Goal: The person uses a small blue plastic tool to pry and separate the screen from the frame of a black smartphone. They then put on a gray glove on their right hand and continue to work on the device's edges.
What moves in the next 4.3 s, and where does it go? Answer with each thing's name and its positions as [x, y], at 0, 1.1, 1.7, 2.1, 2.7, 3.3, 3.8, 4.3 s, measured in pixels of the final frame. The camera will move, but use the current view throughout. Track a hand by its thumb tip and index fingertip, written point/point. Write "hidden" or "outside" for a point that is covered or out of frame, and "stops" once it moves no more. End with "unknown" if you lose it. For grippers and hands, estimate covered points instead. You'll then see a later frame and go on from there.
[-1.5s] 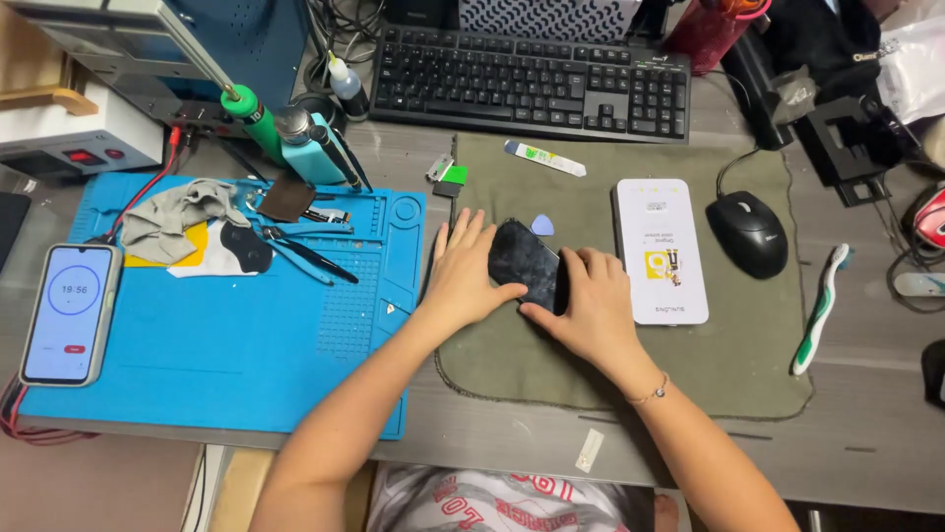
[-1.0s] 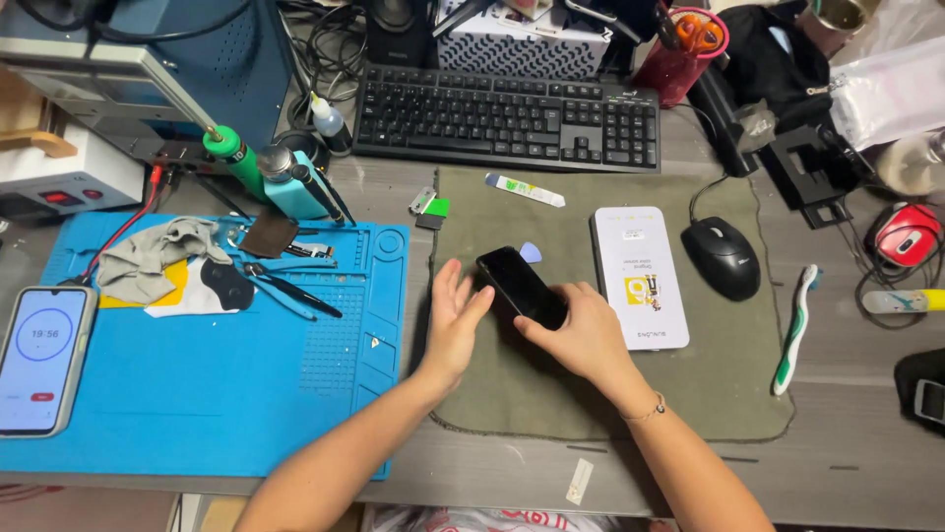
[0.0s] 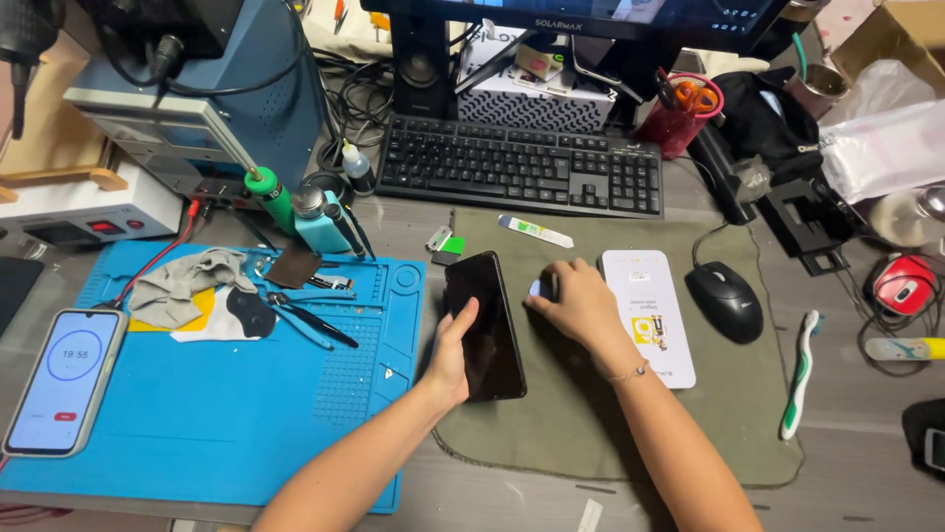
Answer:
black smartphone: [486, 325] [514, 295] [532, 309] [532, 307] [531, 307] [523, 303] [526, 307] [527, 309]
blue plastic pry pick: [536, 288] [626, 280] [612, 301] [604, 305] [623, 288] [618, 295] [617, 297] [609, 298]
left hand: [478, 298]/[468, 308] [541, 284]/[510, 248] [561, 312]/[529, 267] [559, 312]/[527, 271] [560, 311]/[526, 269] [553, 307]/[517, 260] [551, 312]/[516, 268] [555, 315]/[523, 270]
right hand: [531, 303]/[548, 276] [619, 285]/[623, 278] [608, 307]/[600, 294] [600, 310]/[592, 300] [622, 297]/[609, 276] [606, 309]/[606, 301] [623, 307]/[601, 302] [610, 310]/[589, 303]

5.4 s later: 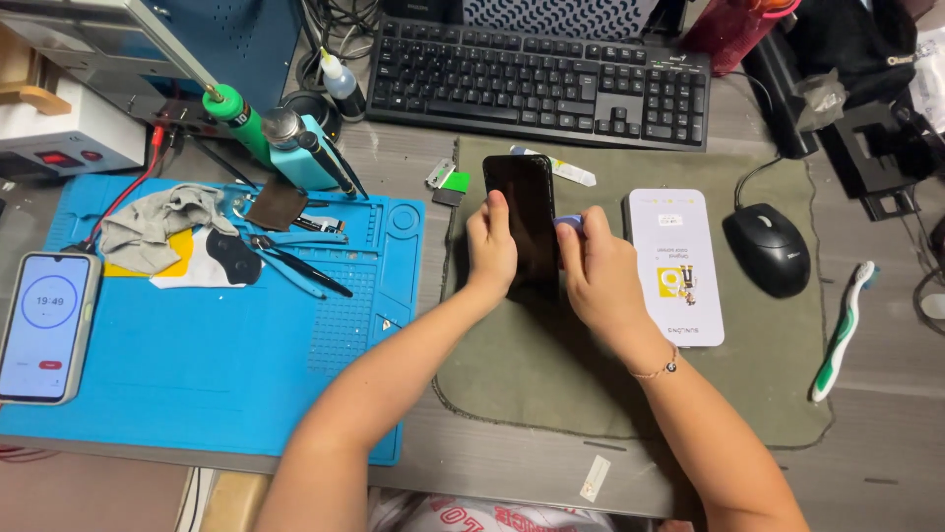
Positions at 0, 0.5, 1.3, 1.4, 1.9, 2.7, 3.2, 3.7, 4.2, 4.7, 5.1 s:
blue plastic pry pick: [569, 222] [568, 222] [564, 229] [566, 228] [565, 225] [585, 212] [573, 220] [565, 228] [562, 232] [559, 243] [561, 242]
right hand: [564, 227]/[573, 241] [564, 229]/[577, 245] [559, 236]/[571, 251] [563, 235]/[575, 250] [558, 232]/[555, 244] [576, 220]/[582, 208] [568, 228]/[580, 198] [563, 234]/[566, 233] [560, 238]/[564, 236] [558, 250]/[563, 249] [562, 250]/[563, 252]

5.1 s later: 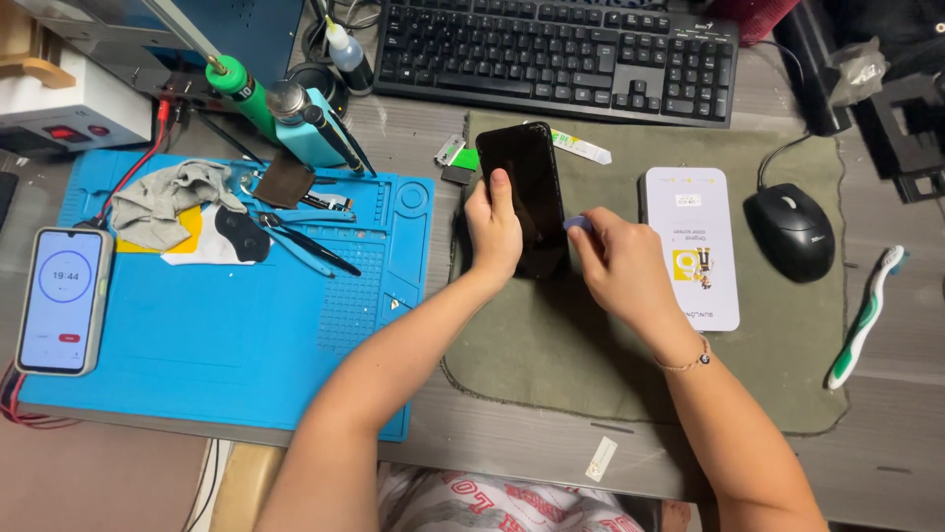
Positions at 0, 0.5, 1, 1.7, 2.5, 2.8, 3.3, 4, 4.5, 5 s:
black smartphone: [523, 198] [531, 202] [532, 203] [535, 210] [530, 204] [529, 205] [532, 180] [550, 199] stops
blue plastic pry pick: [576, 222] [582, 227] [581, 240] [582, 224] [578, 246] [581, 247] [565, 258] [589, 227] [586, 224] [582, 238]
left hand: [495, 176]/[510, 200] [505, 176]/[511, 209] [508, 175]/[508, 212] [513, 179]/[513, 215] [504, 176]/[512, 207] [505, 175]/[514, 205] [524, 158]/[493, 153] [535, 178]/[530, 219] stops
right hand: [576, 230]/[577, 232] [580, 235]/[582, 238] [581, 248]/[581, 251] [582, 232]/[585, 242] [578, 251]/[583, 267] [576, 252]/[580, 273] [561, 262]/[554, 255] [591, 231]/[577, 234] [587, 228]/[594, 245] [582, 241]/[594, 263]

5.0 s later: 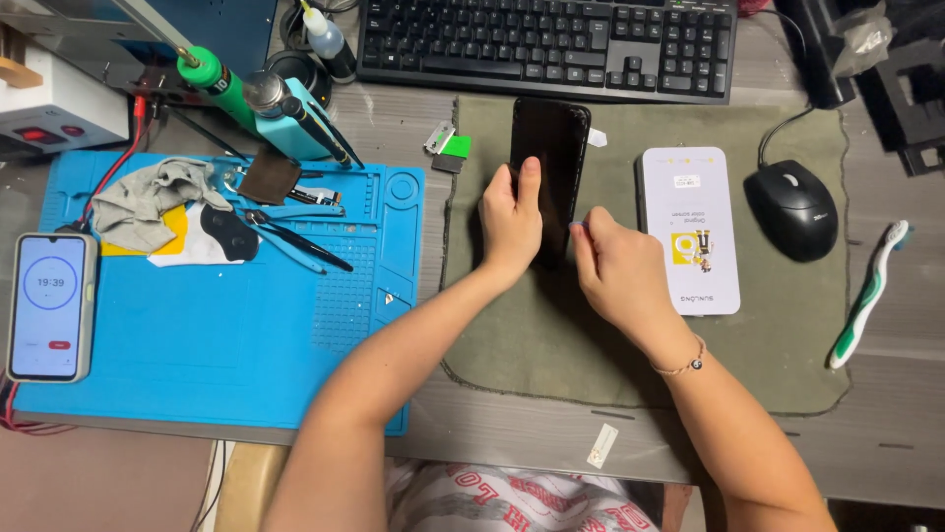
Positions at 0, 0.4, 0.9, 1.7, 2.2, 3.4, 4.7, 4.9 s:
right hand: [578, 228]/[591, 250] [576, 234]/[586, 257] [564, 250]/[584, 264] [577, 222]/[582, 240] [589, 219]/[587, 222] [585, 222]/[591, 246] [573, 235]/[581, 256] [572, 237]/[583, 257]

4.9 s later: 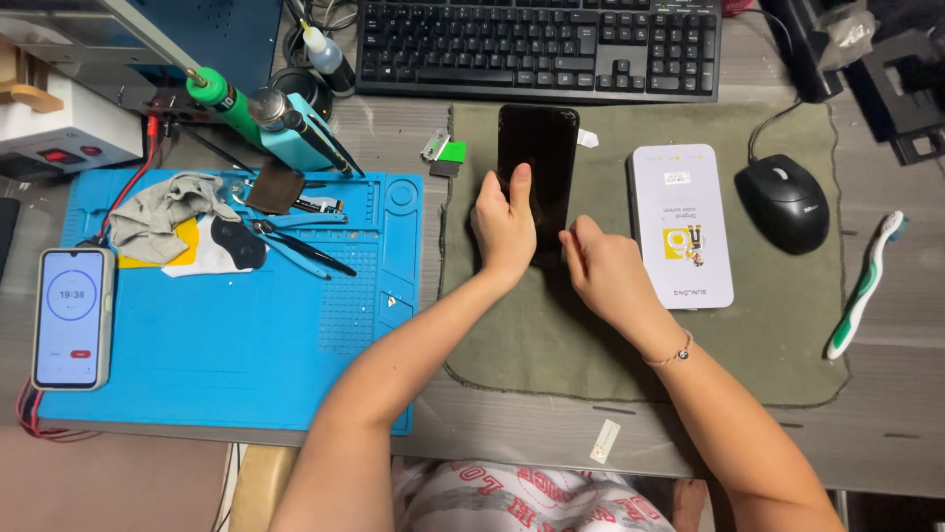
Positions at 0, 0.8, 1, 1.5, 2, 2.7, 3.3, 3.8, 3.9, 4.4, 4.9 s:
black smartphone: [537, 183] [521, 183] [518, 183] [521, 183] [529, 184] [521, 185] [522, 180] [517, 179] [518, 180] [500, 168] [534, 146]
blue plastic pry pick: hidden [573, 237] [573, 233] [571, 232] [571, 233] hidden hidden hidden hidden [580, 221] [615, 178]
left hand: [522, 168]/[510, 204] [506, 168]/[502, 206] [503, 168]/[501, 206] [505, 168]/[502, 205] [513, 169]/[506, 208] [505, 169]/[502, 205] [506, 166]/[504, 204] [501, 165]/[501, 202] [502, 165]/[501, 202] [481, 151]/[475, 170] [535, 112]/[544, 155]
right hand: [567, 235]/[578, 255] [560, 244]/[567, 245] [562, 235]/[578, 253] [568, 239]/[576, 245] [568, 237]/[576, 250] [561, 238]/[570, 250] [556, 239]/[571, 257] [552, 246]/[571, 265] [552, 245]/[571, 265] [573, 225]/[565, 238] [601, 183]/[602, 181]

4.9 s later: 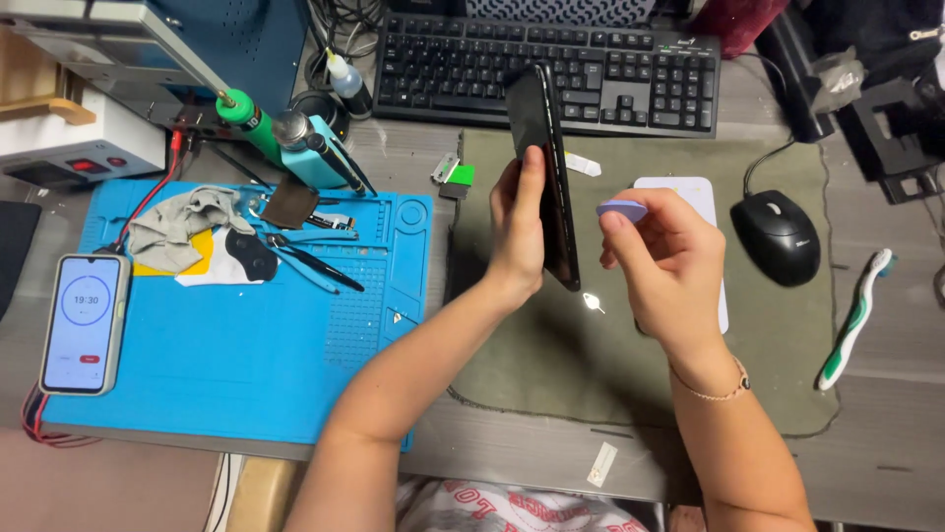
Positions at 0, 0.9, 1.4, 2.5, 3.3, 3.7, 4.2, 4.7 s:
black smartphone: [546, 174] [562, 162] [530, 140] [544, 184] [554, 181] stops
blue plastic pry pick: [622, 208] [623, 226] [595, 214] [575, 232] [587, 216] [592, 212] [591, 211] [585, 225]
left hand: [549, 144]/[555, 183] [573, 155]/[550, 180] [545, 137]/[511, 167] [528, 158]/[544, 191] [534, 155]/[533, 200] stops
right hand: [608, 212]/[609, 210] [624, 226]/[616, 230] [594, 219]/[592, 224] [566, 235]/[577, 247] [587, 215]/[579, 235] [588, 214]/[599, 242] [590, 210]/[598, 242] [582, 224]/[595, 253]

